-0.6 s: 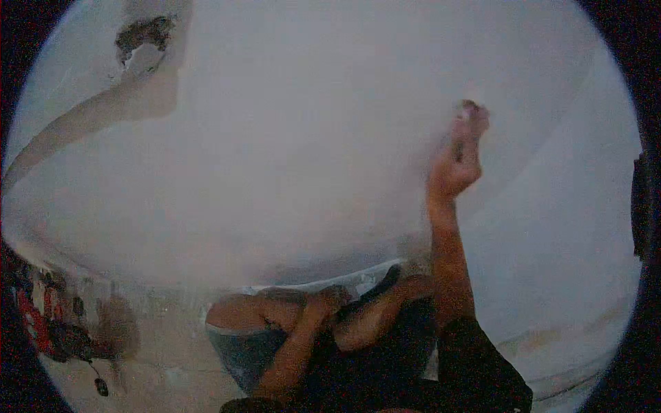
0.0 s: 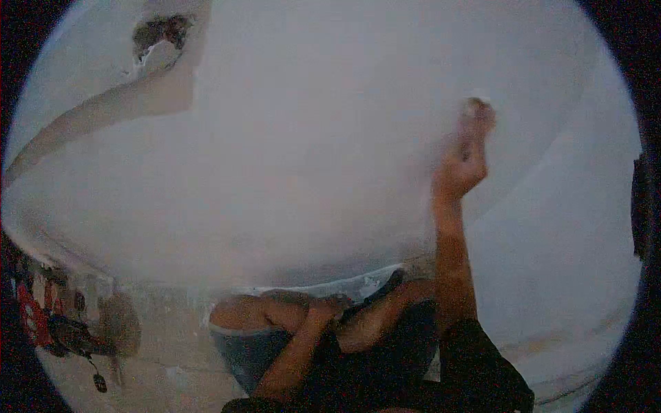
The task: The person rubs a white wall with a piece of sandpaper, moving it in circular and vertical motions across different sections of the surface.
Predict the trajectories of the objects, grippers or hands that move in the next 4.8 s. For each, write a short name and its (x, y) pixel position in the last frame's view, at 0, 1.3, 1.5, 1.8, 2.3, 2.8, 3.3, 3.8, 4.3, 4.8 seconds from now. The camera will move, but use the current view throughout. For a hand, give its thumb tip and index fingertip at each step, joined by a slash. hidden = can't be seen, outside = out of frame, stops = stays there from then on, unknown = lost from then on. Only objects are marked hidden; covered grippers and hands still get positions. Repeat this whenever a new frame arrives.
folded piece of sandpaper: (473, 109) (344, 156) (470, 90) (304, 161) (348, 104) (438, 93) (439, 118) (451, 139) (474, 159) (473, 160)
right hand: (461, 123)/(478, 106) (348, 174)/(334, 146) (464, 101)/(470, 78) (312, 181)/(288, 157) (351, 128)/(339, 92) (423, 117)/(432, 87) (428, 136)/(440, 110) (436, 153)/(454, 134) (465, 164)/(476, 152) (459, 164)/(462, 150)

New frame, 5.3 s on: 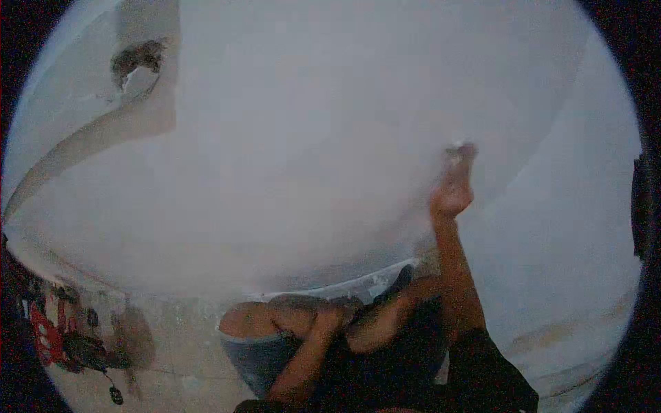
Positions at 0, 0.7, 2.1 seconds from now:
folded piece of sandpaper: (456, 154) (489, 113) (392, 158)
right hand: (447, 163)/(455, 144) (476, 122)/(485, 113) (402, 169)/(397, 147)

